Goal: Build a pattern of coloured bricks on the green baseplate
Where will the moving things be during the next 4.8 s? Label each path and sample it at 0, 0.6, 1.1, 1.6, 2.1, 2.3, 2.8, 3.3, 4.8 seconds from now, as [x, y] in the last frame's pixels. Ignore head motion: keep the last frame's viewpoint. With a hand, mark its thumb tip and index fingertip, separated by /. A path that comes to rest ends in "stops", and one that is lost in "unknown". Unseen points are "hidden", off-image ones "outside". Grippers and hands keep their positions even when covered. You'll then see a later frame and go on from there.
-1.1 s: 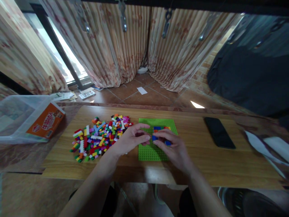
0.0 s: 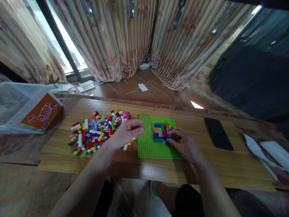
long white brick: [126, 146] [126, 146] [126, 146] [126, 146] [126, 146] [126, 146] [126, 146] hidden [169, 133]
left hand: [146, 130]/[146, 126] [145, 129]/[145, 125] [142, 129]/[144, 126] [142, 129]/[143, 126] [140, 129]/[142, 128] [139, 128]/[141, 126] [126, 118]/[127, 116] [117, 116]/[117, 114] [129, 118]/[127, 116]
right hand: [168, 139]/[166, 135] [168, 134]/[167, 135] [168, 135]/[166, 137] [169, 133]/[169, 135] [165, 134]/[170, 138] [164, 135]/[170, 139] [162, 128]/[161, 133] [128, 149]/[121, 148] [171, 131]/[170, 135]

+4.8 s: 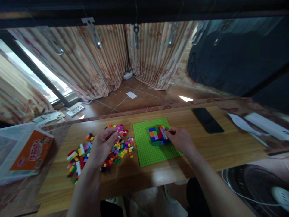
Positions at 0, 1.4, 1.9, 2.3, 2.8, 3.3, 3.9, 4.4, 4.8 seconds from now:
long yellow brick: hidden hidden hidden hidden [117, 140] [127, 138] [129, 142] [123, 138] [135, 138]
left hand: [122, 133]/[120, 130] [112, 134]/[113, 132] [109, 136]/[110, 133] [110, 136]/[110, 133] [119, 138]/[121, 136] [131, 138]/[132, 141] [130, 138]/[130, 142] [123, 134]/[123, 137] [136, 136]/[135, 138]
right hand: [165, 131]/[166, 136] [155, 129]/[157, 136] [122, 153]/[119, 147] [115, 150]/[116, 148] [123, 140]/[119, 140] [131, 140]/[128, 138] [132, 140]/[128, 144] [130, 140]/[127, 142] [137, 139]/[134, 140]

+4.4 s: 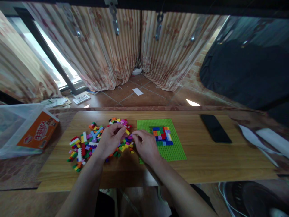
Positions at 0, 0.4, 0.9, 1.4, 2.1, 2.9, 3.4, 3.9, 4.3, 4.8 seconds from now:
long yellow brick: [127, 132] [139, 133] [158, 138] [157, 141] stops
left hand: [128, 128]/[126, 131] [140, 132]/[139, 134] [153, 140]/[155, 140] [154, 141]/[158, 141] [156, 140]/[158, 142] [154, 140]/[158, 143] [143, 132]/[147, 131] [119, 122]/[122, 120] [110, 122]/[114, 119] [97, 122]/[100, 120]
right hand: [133, 136]/[130, 136] [141, 135]/[138, 136] [161, 139]/[159, 140] [160, 140]/[158, 141] [163, 138]/[161, 139] [162, 138]/[161, 140] [176, 125]/[176, 125] [146, 140]/[144, 141] [136, 142]/[131, 140] [127, 140]/[127, 136]

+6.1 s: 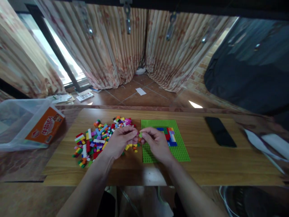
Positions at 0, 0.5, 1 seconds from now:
small lime green brick: [140, 136] [165, 129] [161, 137]
left hand: [140, 133]/[138, 134] [134, 132]/[137, 132] [139, 135]/[141, 137]
right hand: [142, 133]/[139, 135] [167, 128]/[165, 126] [162, 137]/[160, 137]

